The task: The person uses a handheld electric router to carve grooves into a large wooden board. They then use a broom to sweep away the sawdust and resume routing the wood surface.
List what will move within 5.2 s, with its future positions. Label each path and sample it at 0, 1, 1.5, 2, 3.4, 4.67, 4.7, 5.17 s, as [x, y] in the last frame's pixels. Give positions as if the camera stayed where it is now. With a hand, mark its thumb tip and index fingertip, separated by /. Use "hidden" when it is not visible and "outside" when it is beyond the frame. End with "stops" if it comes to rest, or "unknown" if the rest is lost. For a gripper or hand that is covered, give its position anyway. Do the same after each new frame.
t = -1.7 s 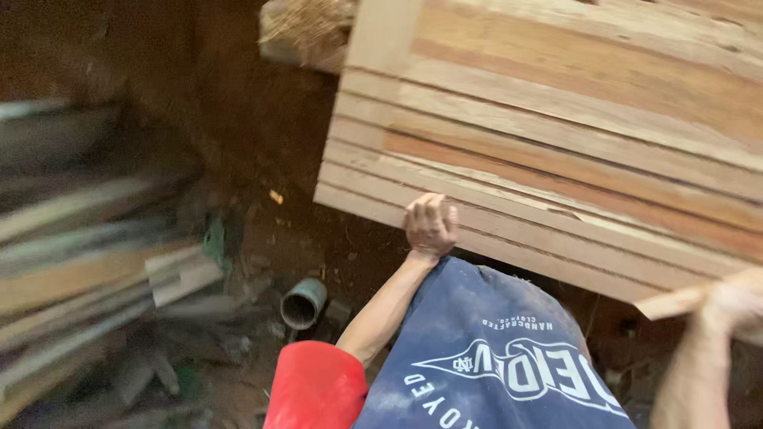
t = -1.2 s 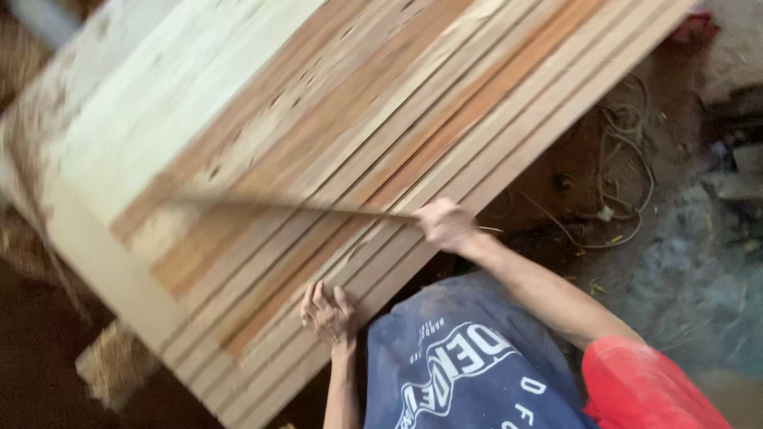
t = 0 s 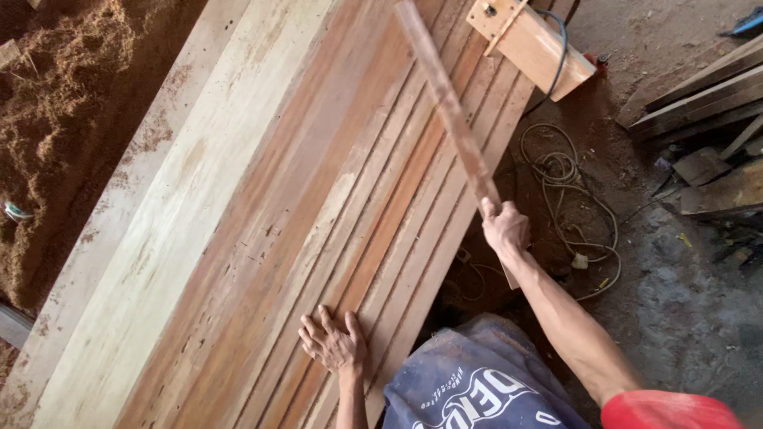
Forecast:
long wooden stick: [457, 131] [462, 136] [423, 78] outside outside hidden hidden hidden
handheld electric router with wooden guide base: [520, 33] [520, 33] [520, 33] [520, 33] [520, 33] [508, 23] [508, 22] [518, 19]
left hand: [351, 315]/[319, 307] [365, 294]/[331, 279] [382, 247]/[345, 236] [419, 185]/[380, 191] [433, 166]/[396, 179] [378, 172]/[358, 184] [381, 165]/[363, 176] [390, 152]/[375, 150]
right hand: [484, 201]/[494, 217] [489, 216]/[503, 232] [505, 187]/[518, 201] [634, 2]/[647, 22] outside [525, 1]/[532, 11] [527, 1]/[533, 10] outside/[558, 7]

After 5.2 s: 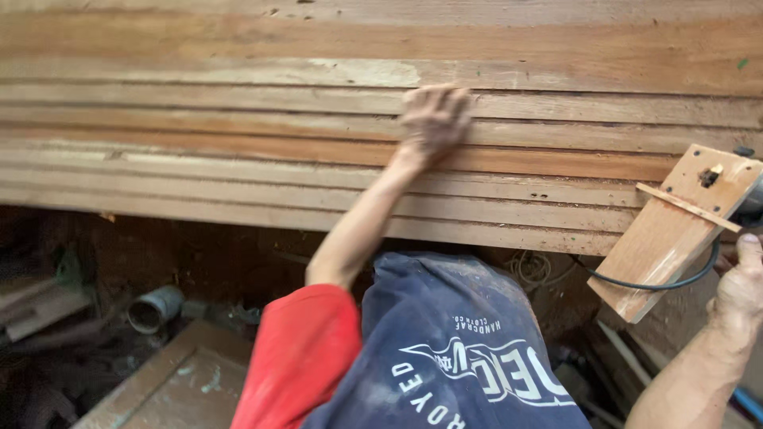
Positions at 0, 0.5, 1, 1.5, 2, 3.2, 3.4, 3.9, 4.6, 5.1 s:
handheld electric router with wooden guide base: [703, 205] [700, 208] [704, 201] [615, 223] [527, 244] [321, 360] [282, 366] [91, 332] outside outside
left hand: [465, 112]/[460, 91] [450, 109]/[448, 86] [413, 116]/[413, 83] [365, 141]/[332, 106] [339, 131]/[320, 89] [115, 131]/[89, 119] [149, 163]/[144, 152] [61, 162]/[61, 151] outside outside
right hand: [746, 243]/[729, 248] [735, 225]/[726, 228] [738, 176]/[737, 180] unknown

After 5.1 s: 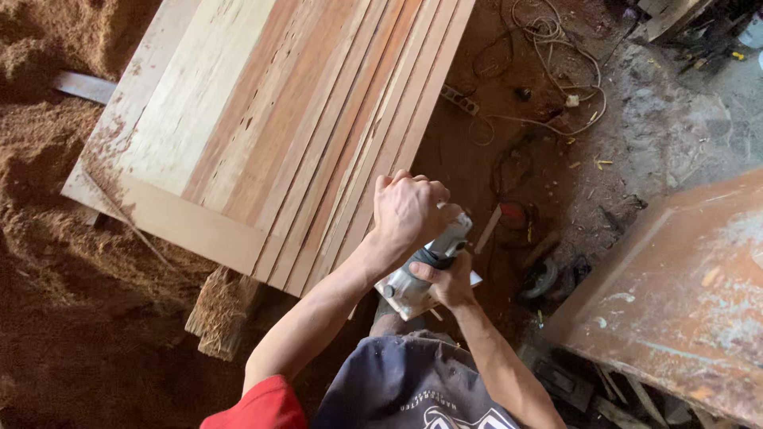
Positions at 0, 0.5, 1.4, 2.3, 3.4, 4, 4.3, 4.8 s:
handheld electric router with wooden guide base: [432, 260] [335, 279] [303, 263] [298, 268] [221, 284] [204, 282] [196, 277] [193, 279]
left hand: [455, 212]/[443, 200] [352, 221]/[342, 222] [323, 209]/[319, 212] [270, 210]/[267, 207] [214, 217]/[202, 193] stops
right hand: [416, 265]/[422, 238] [320, 285]/[333, 255] [283, 267]/[307, 246] [272, 282]/[303, 246] [217, 281]/[238, 270] [205, 282]/[219, 273] [200, 276]/[214, 269] [196, 278]/[211, 270]

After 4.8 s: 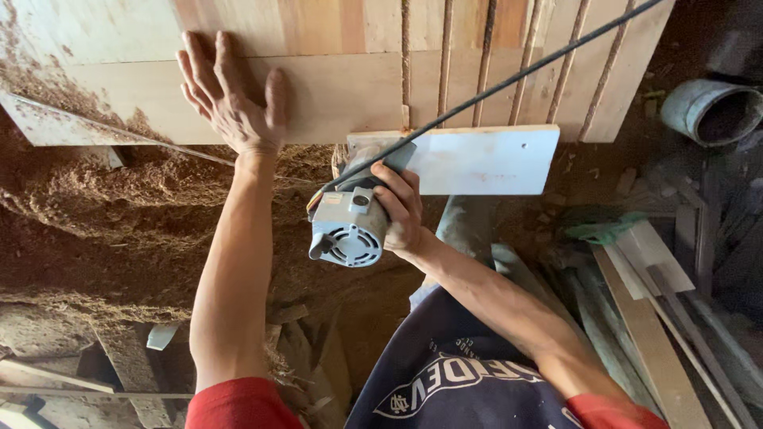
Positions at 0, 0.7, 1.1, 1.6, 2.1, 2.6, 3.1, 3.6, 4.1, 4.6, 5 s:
handheld electric router with wooden guide base: [358, 214] [363, 223] [363, 226] [359, 229] [355, 227] [362, 228] [360, 216] [354, 199] [351, 190] [351, 176] [349, 162]
right hand: [354, 206]/[379, 190] [357, 210]/[387, 199] [355, 217]/[387, 205] [355, 216]/[382, 206] [354, 213]/[380, 203] [362, 210]/[385, 204] [354, 204]/[383, 189] [343, 182]/[379, 164] [336, 177]/[377, 155] [346, 159]/[378, 139] [342, 146]/[375, 123]

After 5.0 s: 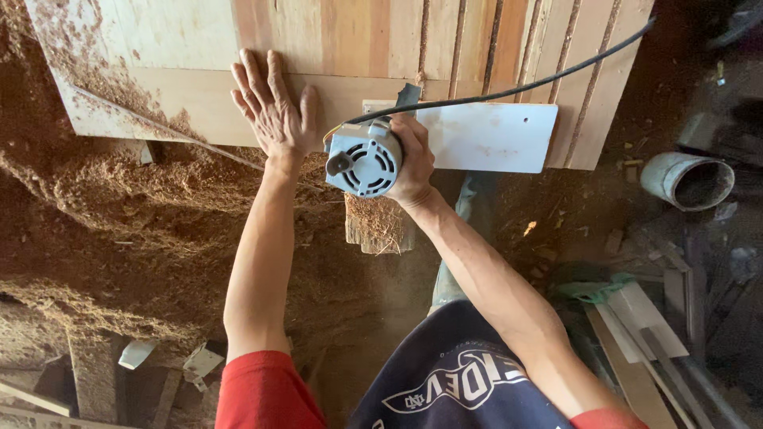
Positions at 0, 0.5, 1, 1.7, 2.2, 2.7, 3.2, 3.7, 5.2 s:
handheld electric router with wooden guide base: [368, 157] [371, 142] [376, 130] [372, 129] [369, 128] [367, 129] [371, 125] stops
left hand: [307, 87]/[266, 53] [308, 86]/[267, 53] [306, 88]/[268, 55] [334, 108]/[298, 57] [337, 99]/[311, 56] [331, 95]/[310, 53] [345, 136]/[310, 79] [412, 143]/[374, 101] [413, 137]/[366, 102]
right hand: [363, 147]/[396, 122] [348, 147]/[398, 109] [350, 145]/[396, 96] [350, 137]/[391, 97] [345, 141]/[393, 96] [348, 136]/[391, 95] [354, 152]/[392, 93] [411, 162]/[432, 82] [428, 154]/[442, 99]

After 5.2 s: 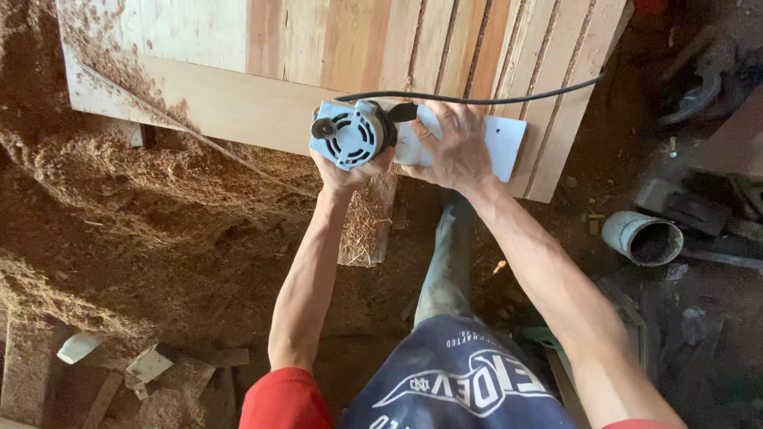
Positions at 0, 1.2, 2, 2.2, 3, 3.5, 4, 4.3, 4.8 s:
handheld electric router with wooden guide base: [355, 135] [356, 135] [355, 135] [357, 128] [358, 113] [359, 102] [360, 93] [360, 86] [362, 74]
left hand: [388, 150]/[351, 114] [389, 144]/[368, 114] [387, 141]/[364, 113] [388, 135]/[361, 105] [394, 123]/[362, 88] [395, 112]/[368, 82] [401, 102]/[367, 65] [402, 94]/[370, 59] [403, 83]/[370, 44]
right hand: [402, 172]/[419, 126] [407, 172]/[413, 130] [404, 172]/[409, 128] [404, 163]/[414, 124] [409, 155]/[413, 110] [411, 147]/[418, 101] [417, 139]/[421, 95] [420, 136]/[421, 89] [421, 126]/[423, 77]

